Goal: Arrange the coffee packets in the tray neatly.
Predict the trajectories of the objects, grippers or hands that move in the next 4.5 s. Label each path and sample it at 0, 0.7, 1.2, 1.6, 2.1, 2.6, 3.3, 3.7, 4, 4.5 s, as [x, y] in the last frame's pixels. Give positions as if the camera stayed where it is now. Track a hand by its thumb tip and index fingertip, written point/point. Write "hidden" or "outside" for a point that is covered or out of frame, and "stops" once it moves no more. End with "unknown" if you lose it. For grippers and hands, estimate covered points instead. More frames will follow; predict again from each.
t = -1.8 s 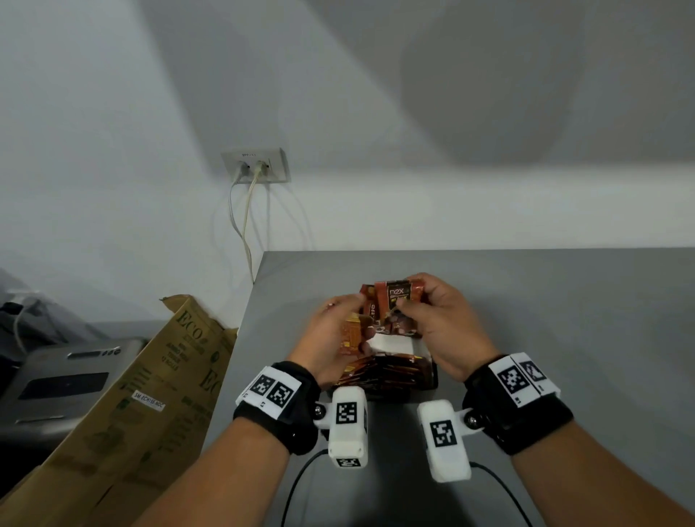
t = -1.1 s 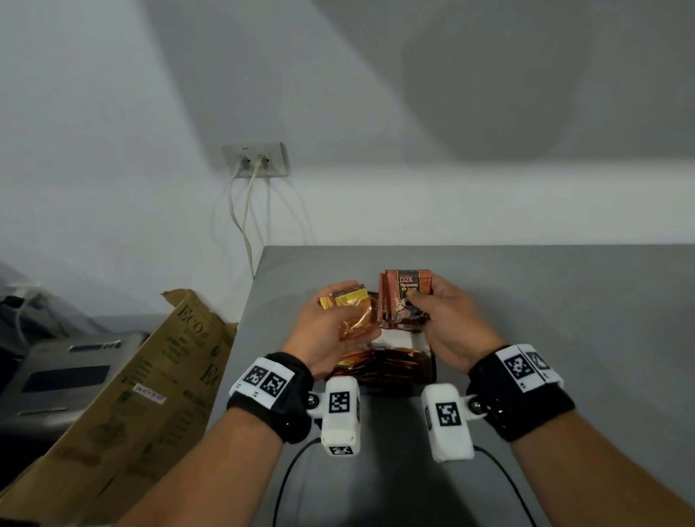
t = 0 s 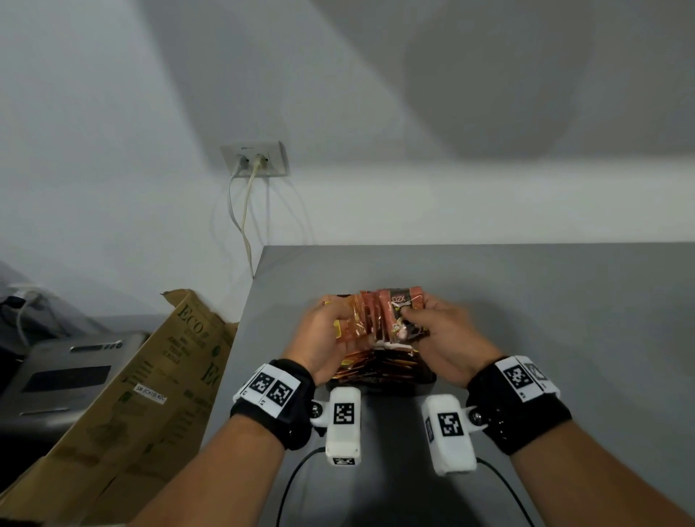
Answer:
bunch of red-brown coffee packets: [378, 315] [384, 307] [371, 306] [365, 317] [333, 292] [320, 308] [321, 310] [342, 314] [333, 299] [312, 306]
red-brown coffee packet: hidden hidden hidden hidden [388, 272] [407, 311] [403, 313] [402, 315] [402, 315] hidden
left hand: [357, 313]/[361, 306] [360, 318]/[355, 298] [378, 305]/[394, 301] [384, 324]/[391, 302] [358, 289]/[342, 267] [339, 305]/[329, 290] [340, 314]/[339, 306] [348, 325]/[346, 299] [358, 302]/[341, 286] [330, 313]/[321, 299]
right hand: [400, 313]/[386, 302] [409, 307]/[401, 296] [371, 321]/[386, 267] [369, 355]/[350, 293] [405, 270]/[399, 266] [422, 308]/[412, 307] [417, 312]/[409, 301] [402, 292]/[400, 276] [382, 286]/[374, 282] [385, 306]/[373, 307]

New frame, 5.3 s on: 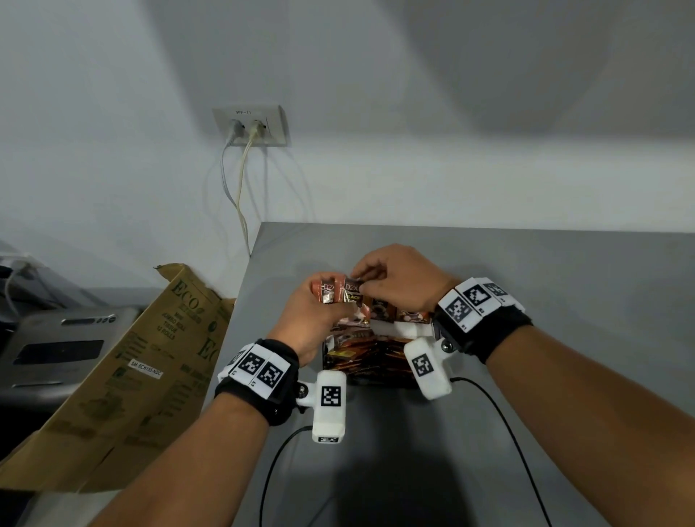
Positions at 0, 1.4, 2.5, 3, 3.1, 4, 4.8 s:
bunch of red-brown coffee packets: [330, 291] [294, 302] [289, 297] [293, 303] [298, 302] hidden hidden
left hand: [355, 314]/[347, 285] [316, 313]/[311, 304] [309, 299]/[307, 290] [308, 316]/[313, 298] [308, 321]/[320, 300] [328, 309]/[328, 302] [372, 345]/[373, 325]
right hand: [364, 287]/[352, 278] [364, 291]/[351, 294] [368, 290]/[358, 283] [362, 296]/[355, 295] [361, 295]/[356, 293] [401, 297]/[383, 297] [401, 349]/[397, 337]

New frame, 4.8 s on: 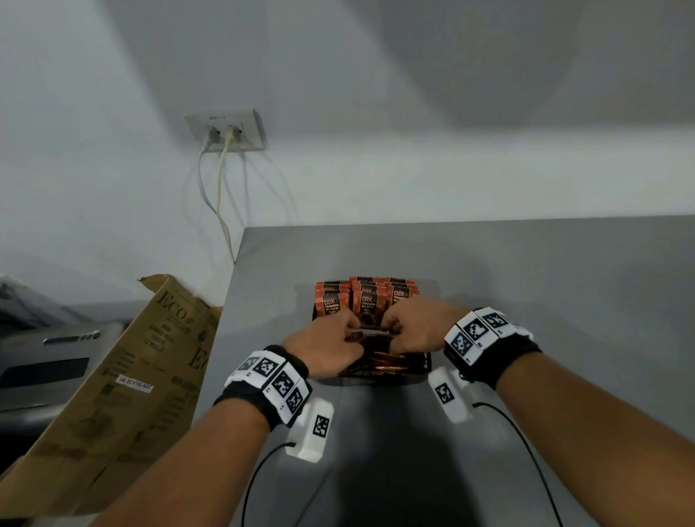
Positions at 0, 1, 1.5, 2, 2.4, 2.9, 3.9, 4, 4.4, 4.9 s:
bunch of red-brown coffee packets: [370, 332] [400, 320] [398, 313] [353, 292] [360, 290] [351, 285] [365, 288] [365, 285] [366, 287] [359, 292]
left hand: [361, 345]/[362, 325] [361, 352]/[359, 334] [375, 340]/[364, 315] [361, 283]/[379, 278] [371, 297]/[378, 279] [354, 266]/[352, 251] [360, 308]/[356, 270] [359, 305]/[351, 271] [351, 300]/[355, 283] [354, 300]/[346, 283]
right hand: [390, 347]/[386, 335] [405, 319]/[396, 310] [401, 314]/[392, 304] [356, 297]/[368, 252] [350, 329]/[345, 252] [389, 281]/[382, 269] [390, 284]/[379, 273] [395, 279]/[384, 265] [392, 286]/[380, 265] [382, 295]/[364, 280]

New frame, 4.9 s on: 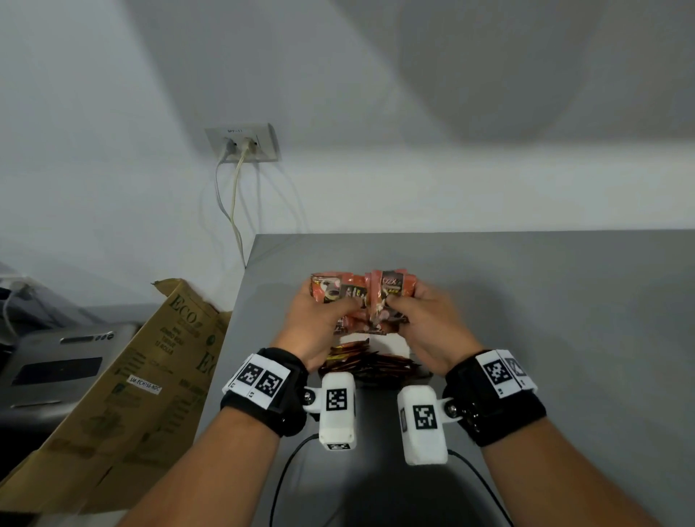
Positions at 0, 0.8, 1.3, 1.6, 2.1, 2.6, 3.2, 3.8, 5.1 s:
bunch of red-brown coffee packets: [365, 298] [373, 295] [372, 302] [366, 300] [366, 301] [373, 294] [360, 307] [354, 290] [326, 312]
left hand: [360, 306]/[352, 289] [363, 311]/[362, 291] [367, 308]/[355, 286] [358, 301]/[357, 287] [355, 308]/[349, 270] [359, 303]/[357, 284] [365, 299]/[377, 283] [368, 305]/[355, 263] [340, 324]/[332, 295]
right hand: [387, 301]/[370, 286] [393, 291]/[379, 278] [396, 299]/[379, 285] [390, 299]/[375, 287] [387, 300]/[371, 289] [390, 289]/[374, 276] [349, 343]/[358, 263] [371, 284]/[360, 267] [415, 311]/[409, 292]

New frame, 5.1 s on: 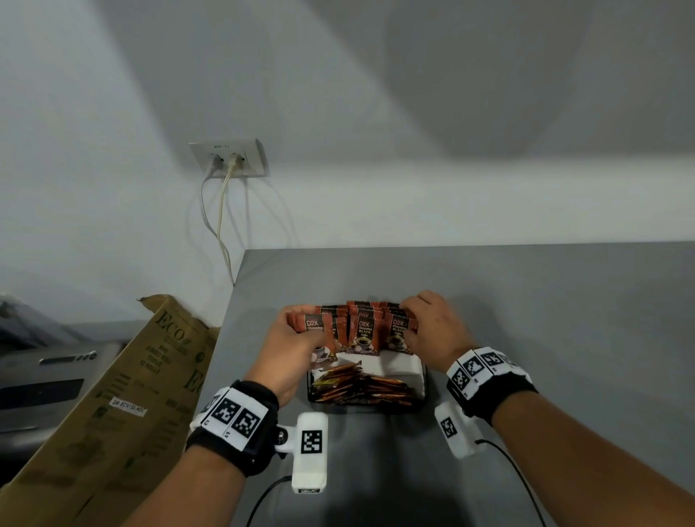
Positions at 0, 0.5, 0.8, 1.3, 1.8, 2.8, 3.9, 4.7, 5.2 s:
bunch of red-brown coffee packets: [315, 331] [315, 319] [308, 326] [327, 329] [317, 315] [308, 312] [302, 319] [291, 340] [306, 343]
red-brown coffee packet: hidden hidden hidden hidden hidden [371, 303] [361, 343] hidden hidden
red-brown coffee packet: hidden hidden hidden hidden hidden hidden [328, 318] [327, 335] [330, 337]
left hand: [330, 345]/[322, 314] [336, 315]/[326, 297] [328, 330]/[322, 313] [338, 341]/[346, 326] [334, 321]/[328, 300] [336, 312]/[326, 298] [332, 330]/[318, 307] [293, 346]/[296, 327] [296, 353]/[305, 334]
right hand: [407, 329]/[401, 309] [409, 313]/[399, 304] [406, 336]/[395, 326] [398, 319]/[401, 306] [409, 333]/[396, 318] [380, 304]/[372, 295] [346, 317]/[335, 310] [351, 329]/[336, 328] [340, 318]/[333, 316]

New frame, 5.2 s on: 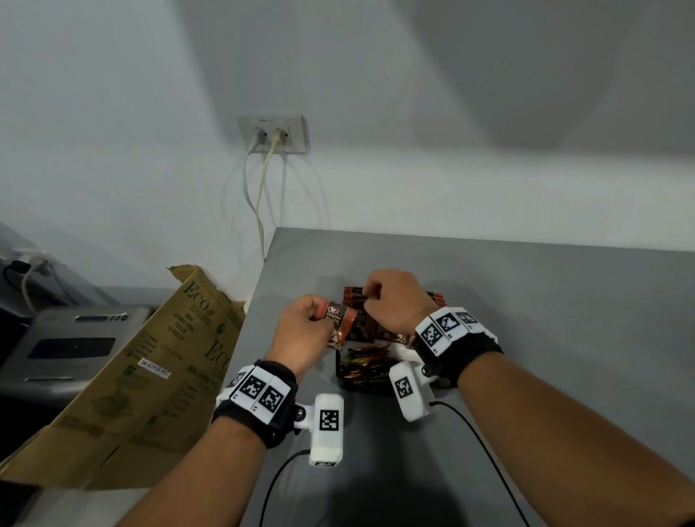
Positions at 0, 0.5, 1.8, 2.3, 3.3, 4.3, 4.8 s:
bunch of red-brown coffee packets: hidden hidden [359, 346] [356, 346] [373, 313] [380, 331] [381, 314]
left hand: [326, 330]/[336, 312] [337, 319]/[332, 298] [347, 354]/[334, 323] [346, 366]/[336, 330] [390, 304]/[394, 299] [403, 329]/[409, 318] [395, 319]/[392, 284]
right hand: [371, 300]/[364, 297] [379, 296]/[367, 295] [366, 355]/[359, 344] [359, 355]/[356, 345] [373, 317]/[370, 302] [378, 379]/[364, 289] [384, 338]/[396, 281]

